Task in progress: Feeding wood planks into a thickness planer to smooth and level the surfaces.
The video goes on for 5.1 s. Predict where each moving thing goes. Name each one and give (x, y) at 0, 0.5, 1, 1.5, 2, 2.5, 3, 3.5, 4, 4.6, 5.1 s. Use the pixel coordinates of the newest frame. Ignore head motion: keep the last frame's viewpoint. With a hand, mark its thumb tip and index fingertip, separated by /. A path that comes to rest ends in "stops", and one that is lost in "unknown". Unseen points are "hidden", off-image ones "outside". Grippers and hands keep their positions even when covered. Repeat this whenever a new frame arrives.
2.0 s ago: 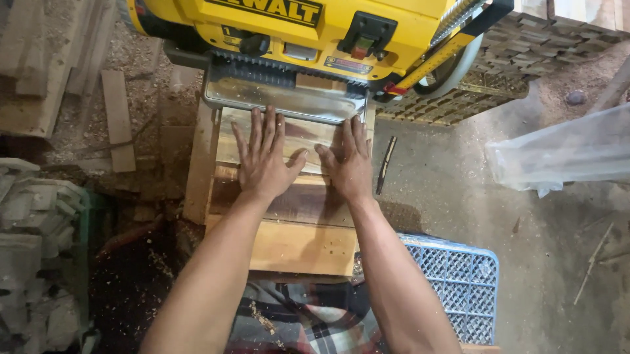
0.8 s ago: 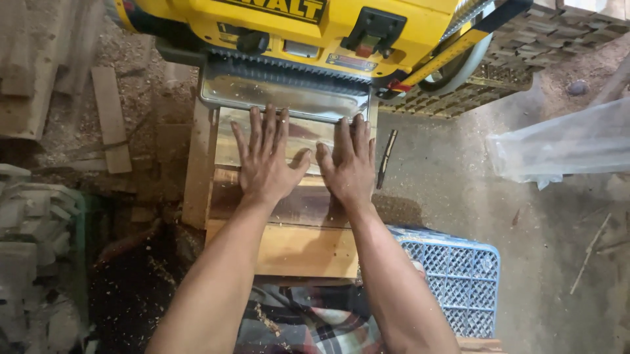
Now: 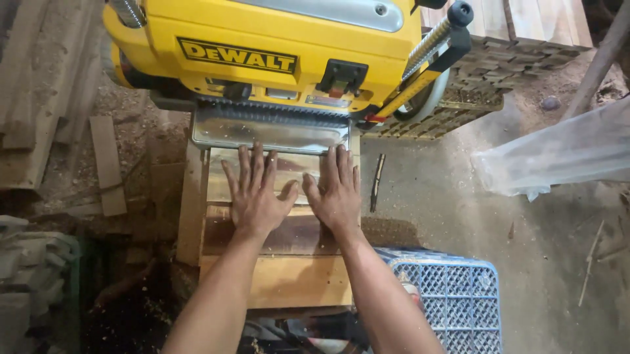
pale plank with dark purple streak: hidden hidden hidden hidden outside outside outside outside outside (415, 278) (298, 200)
left hand: (297, 182)/(275, 148) (299, 181)/(276, 150) (298, 182)/(271, 143) (293, 188)/(285, 154) (366, 253)/(357, 248) outside outside outside outside (396, 329)/(379, 286) (301, 267)/(271, 226)
right hand: (304, 177)/(331, 147) (307, 176)/(333, 147) (307, 176)/(335, 147) (313, 218)/(322, 192) (407, 332)/(419, 301) outside outside outside outside outside/(437, 333) (309, 275)/(335, 235)

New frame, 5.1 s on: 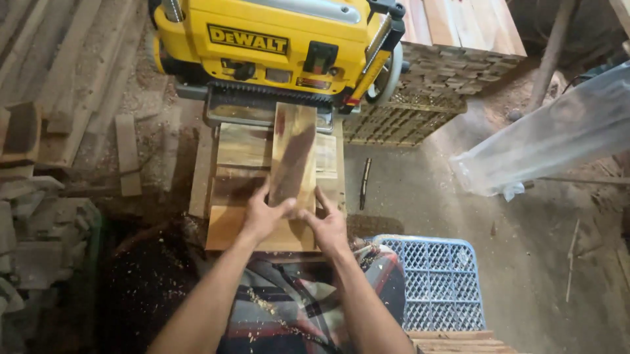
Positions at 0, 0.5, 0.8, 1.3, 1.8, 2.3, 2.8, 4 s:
pale plank with dark purple streak: (293, 159) (290, 153) (291, 153) (291, 153) (291, 153) (289, 153) (152, 167) outside
left hand: (296, 209)/(272, 181) (284, 219)/(269, 174) (287, 217)/(265, 178) (286, 218)/(264, 179) (286, 218)/(266, 179) (289, 219)/(263, 184) (145, 187)/(136, 175) outside
right hand: (303, 212)/(323, 185) (297, 213)/(316, 179) (298, 212)/(320, 176) (300, 214)/(322, 178) (299, 214)/(321, 180) (300, 202)/(319, 182) (224, 204)/(220, 176) outside/(8, 96)

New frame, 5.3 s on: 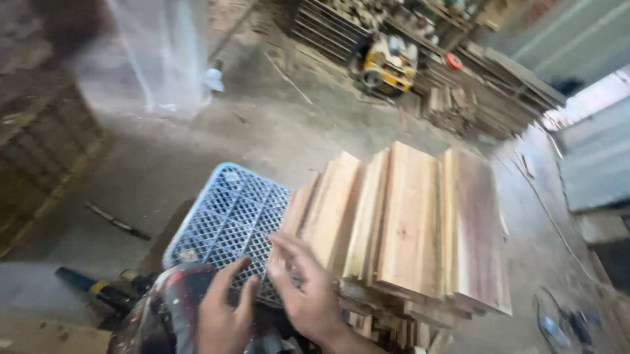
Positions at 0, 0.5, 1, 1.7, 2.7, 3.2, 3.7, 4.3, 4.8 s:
narrow two-tone tan and brown plank: (333, 208) (333, 208) (326, 199) (250, 227) outside outside outside outside outside
left hand: (254, 280)/(248, 260) (328, 253)/(314, 238) (286, 219)/(284, 216) (252, 277)/(230, 253) outside outside outside outside outside
right hand: (274, 265)/(272, 237) (345, 275)/(347, 246) (330, 283)/(336, 250) (282, 269)/(281, 241) outside outside outside outside outside

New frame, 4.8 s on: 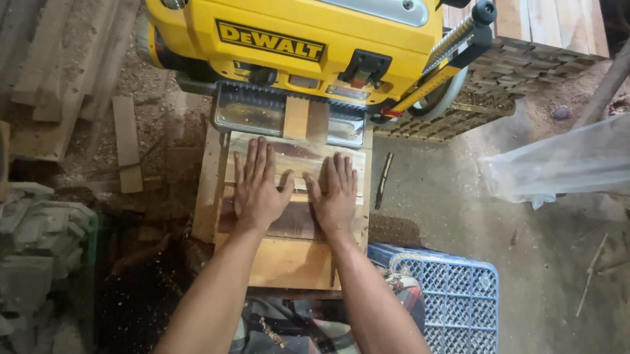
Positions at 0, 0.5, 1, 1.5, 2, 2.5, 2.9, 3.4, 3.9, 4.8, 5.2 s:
left hand: (293, 173)/(272, 146) (292, 172)/(271, 145) (281, 138)/(250, 110) (319, 156)/(305, 122) (306, 182)/(288, 150) (306, 181)/(276, 145) (308, 180)/(274, 143) (309, 180)/(274, 142) (309, 179)/(275, 141) (309, 178)/(276, 140) (306, 175)/(280, 146)

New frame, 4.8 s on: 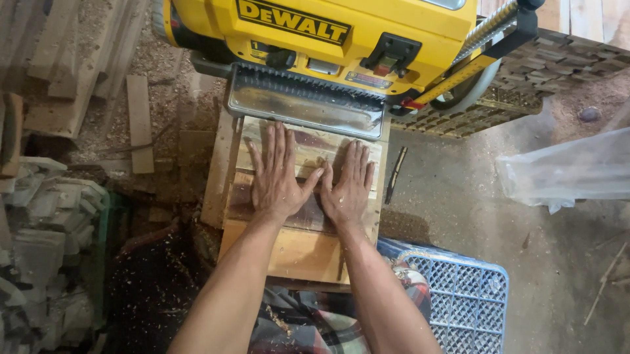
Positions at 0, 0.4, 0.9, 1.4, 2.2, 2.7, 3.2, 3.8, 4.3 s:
left hand: (323, 170)/(292, 129) (320, 167)/(295, 135) (309, 169)/(293, 142) (273, 194)/(261, 167) (271, 145)/(260, 124) (348, 195)/(324, 156) (468, 315)/(465, 311) outside outside
right hand: (325, 166)/(354, 143) (321, 166)/(346, 143) (319, 163)/(339, 141) (182, 139)/(175, 103) (267, 179)/(282, 149) (414, 230)/(414, 220) outside/(519, 345) outside outside

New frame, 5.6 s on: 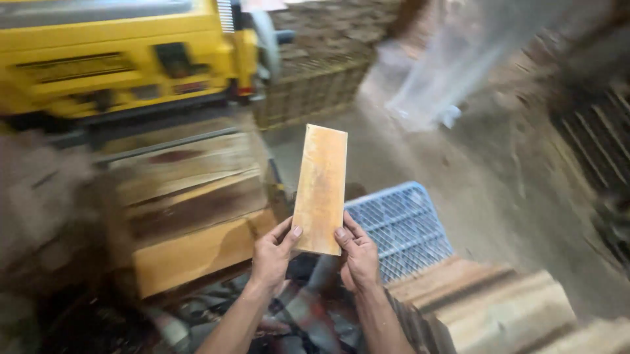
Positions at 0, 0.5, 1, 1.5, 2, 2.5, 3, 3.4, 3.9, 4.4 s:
orange-brown plank: (321, 190) (198, 175) (187, 168) (182, 155) (189, 150) (169, 142) (183, 141) (181, 140) (183, 140) (184, 132)
left hand: (301, 229)/(298, 215) (202, 225)/(178, 216) (204, 231)/(167, 208) (186, 198)/(155, 178) (196, 197)/(162, 174) (175, 182)/(140, 167) (187, 176)/(145, 152) (186, 178)/(138, 140) (187, 179)/(146, 148) (185, 162)/(142, 137)
right hand: (337, 231)/(343, 214) (218, 211)/(224, 186) (210, 227)/(208, 188) (203, 201)/(204, 168) (210, 191)/(209, 166) (176, 168)/(187, 153) (189, 176)/(196, 142) (184, 175)/(217, 121) (191, 180)/(214, 127) (184, 159)/(209, 122)

